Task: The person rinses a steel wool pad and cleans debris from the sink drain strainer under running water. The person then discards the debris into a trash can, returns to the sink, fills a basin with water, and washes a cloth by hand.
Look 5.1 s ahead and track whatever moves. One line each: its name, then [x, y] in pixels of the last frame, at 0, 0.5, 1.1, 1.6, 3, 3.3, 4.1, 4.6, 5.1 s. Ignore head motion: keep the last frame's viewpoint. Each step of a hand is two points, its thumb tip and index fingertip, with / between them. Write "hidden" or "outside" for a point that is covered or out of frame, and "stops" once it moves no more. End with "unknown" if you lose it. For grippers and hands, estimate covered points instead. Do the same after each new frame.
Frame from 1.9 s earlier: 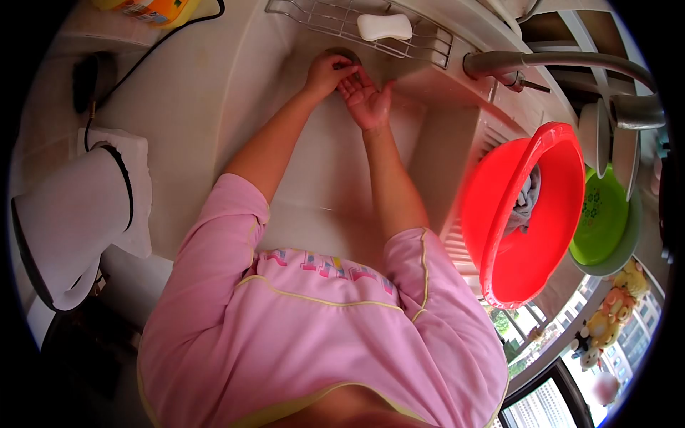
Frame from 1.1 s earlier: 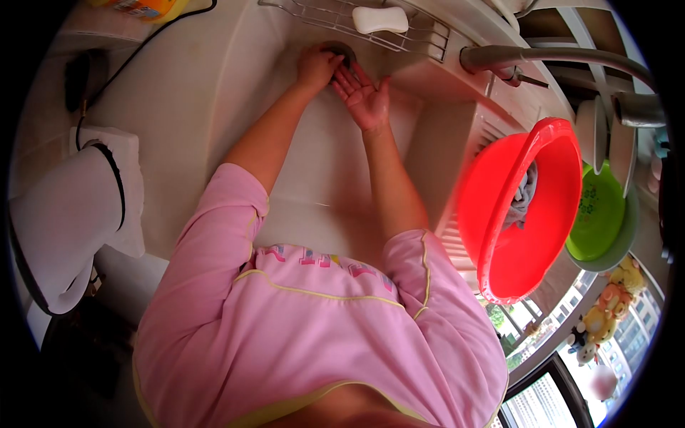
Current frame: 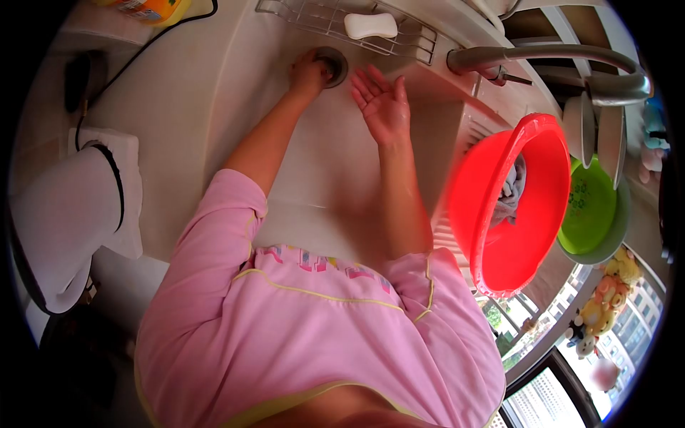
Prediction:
left hand: [324, 77]/[327, 64] [288, 73]/[306, 74] [295, 110]/[302, 111] [275, 106]/[283, 104] [291, 92]/[296, 90] [292, 93]/[298, 90] [291, 92]/[296, 89] [287, 89]/[292, 86] [314, 70]/[308, 67]
right hand: [405, 78]/[372, 69] [520, 93]/[518, 77] [349, 104]/[373, 93] [293, 61]/[310, 41] [341, 68]/[340, 62] [297, 58]/[292, 42] [313, 83]/[323, 80] [316, 83]/[324, 81] [326, 93]/[325, 85]

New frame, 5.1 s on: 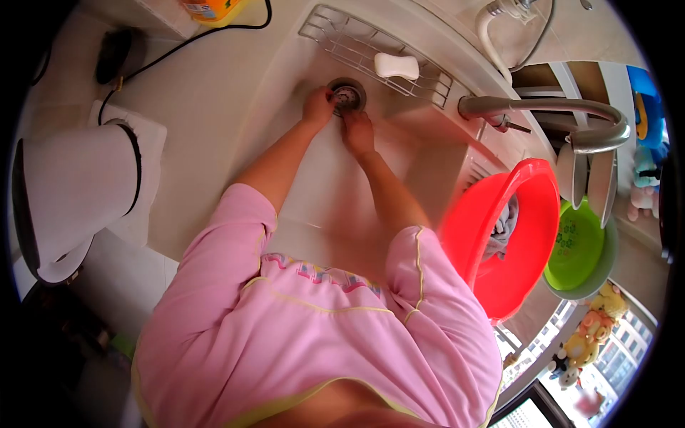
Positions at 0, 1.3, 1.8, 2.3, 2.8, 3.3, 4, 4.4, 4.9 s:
perforated metal drain strainer: [346, 97] [337, 179] [353, 168] [381, 193] [388, 197] [375, 194] [369, 194] [369, 194] [380, 182]
left hand: [336, 98]/[330, 95] [324, 169]/[320, 165] [335, 145]/[333, 141] [359, 158]/[356, 153] [372, 181]/[383, 172] [356, 199]/[366, 192] [348, 179]/[358, 182] [348, 195]/[355, 184] [354, 187]/[370, 171]
right hand: [345, 122]/[344, 114] [330, 188]/[326, 183] [362, 173]/[364, 169] [407, 174]/[391, 160] [405, 165]/[389, 157] [390, 176]/[383, 168] [378, 169]/[376, 162] [374, 166]/[374, 159] [385, 162]/[387, 151]

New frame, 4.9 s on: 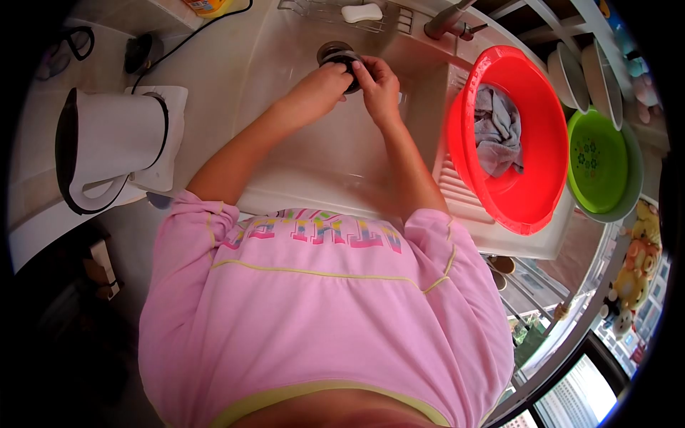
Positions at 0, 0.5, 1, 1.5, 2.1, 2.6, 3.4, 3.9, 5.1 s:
perforated metal drain strainer: [347, 72] [348, 70] [350, 69] [349, 70] [369, 65] [357, 63] [360, 66] [358, 68] [364, 72]
left hand: [338, 96]/[348, 81] [343, 93]/[346, 82] [350, 93]/[349, 84] [347, 93]/[343, 85] [291, 61]/[289, 60] [342, 75]/[338, 70] [324, 68]/[326, 69] [348, 79]/[341, 68] [318, 51]/[320, 52]
right hand: [353, 65]/[358, 62] [358, 61]/[364, 58] [365, 62]/[365, 60] [362, 63]/[363, 62] [388, 64]/[381, 64] [370, 69]/[379, 66] [373, 79]/[357, 81] [360, 81]/[355, 91] [369, 85]/[372, 101]

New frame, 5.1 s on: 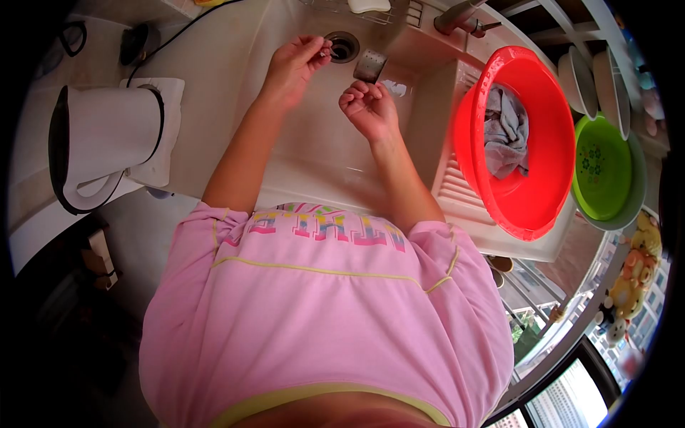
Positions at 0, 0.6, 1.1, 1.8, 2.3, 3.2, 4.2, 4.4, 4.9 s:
perforated metal drain strainer: [370, 66] [389, 85] [378, 96] [354, 106] [367, 98] [359, 91] [351, 77] [347, 77] [355, 61]
small dark clump of debris: [327, 50] hidden hidden hidden hidden hidden hidden hidden [298, 74]
left hand: [323, 43]/[324, 43] [355, 71]/[358, 61] [332, 40]/[335, 42] [342, 91]/[338, 90] [332, 84]/[331, 79] [337, 78]/[335, 72] [328, 62]/[325, 58] [329, 60]/[326, 58] [297, 60]/[300, 61]
right hand: [374, 80]/[378, 97] [383, 102]/[386, 125] [373, 112]/[380, 128] [369, 110]/[381, 120] [381, 103]/[390, 114] [376, 98]/[379, 109] [366, 84]/[365, 98] [363, 85]/[362, 100] [366, 73]/[360, 90]

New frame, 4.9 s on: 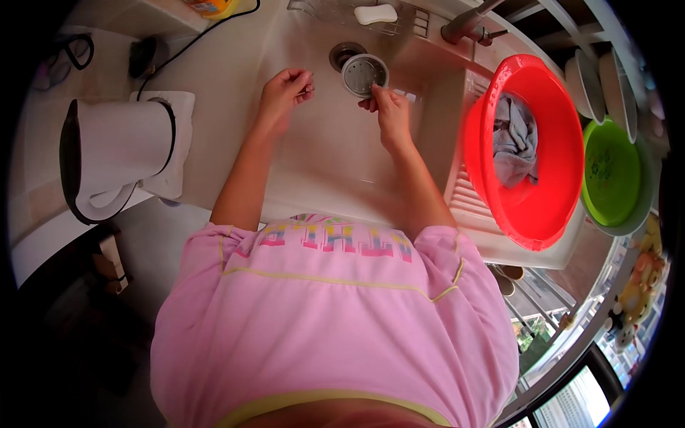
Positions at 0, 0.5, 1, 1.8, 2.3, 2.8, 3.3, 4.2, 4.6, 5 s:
perforated metal drain strainer: [364, 76] [350, 57] stops
small dark clump of debris: [308, 89] [310, 94] [312, 87] [355, 104] [393, 132] [342, 162] [330, 168] [367, 174] [347, 212] [368, 159]
left hand: [307, 75]/[309, 76] [304, 88]/[304, 87] [303, 80]/[307, 80] [314, 90]/[353, 87] [281, 112]/[344, 112] [264, 123]/[323, 117] [227, 133]/[270, 115] [269, 217]/[328, 197] [283, 240]/[336, 207] [201, 285]/[219, 300]
right hand: [376, 87]/[369, 104] [357, 58]/[355, 68] [363, 65]/[366, 75] [346, 109]/[364, 92] [402, 128]/[401, 123] [334, 171]/[342, 156] [330, 169]/[333, 166] [355, 181]/[353, 172] [352, 206]/[346, 204] [365, 162]/[364, 158]

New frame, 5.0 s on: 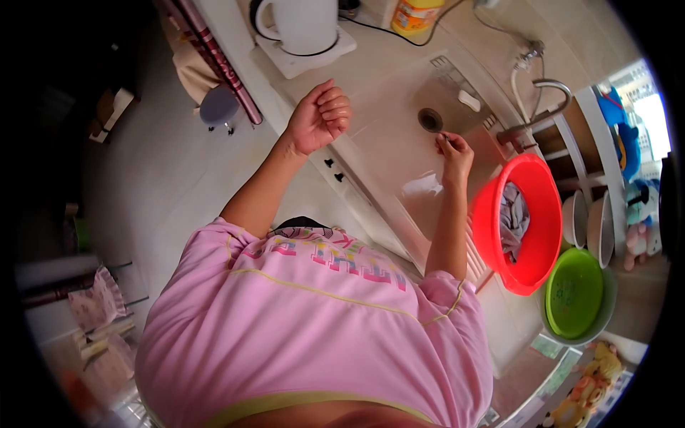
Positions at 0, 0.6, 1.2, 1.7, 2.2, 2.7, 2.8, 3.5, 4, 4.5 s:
small dark clump of debris: [443, 136] [280, 103] [117, 121] hidden hidden hidden hidden hidden hidden hidden
left hand: [331, 82]/[319, 104] [130, 150]/[131, 170] [115, 267]/[118, 272] [141, 260]/[141, 261] [70, 186]/[71, 187] [59, 192]/[60, 191] [59, 197]/[60, 195] [46, 158]/[47, 159] [50, 128]/[49, 129] [60, 86]/[59, 88]
right hand: [441, 135]/[441, 135] [279, 105]/[281, 102] [116, 120]/[117, 119] [90, 109]/[90, 109] [83, 99]/[83, 98] [65, 117]/[65, 117] [63, 121]/[64, 122] [65, 111]/[66, 111] [69, 90]/[69, 90] [78, 74]/[78, 74]

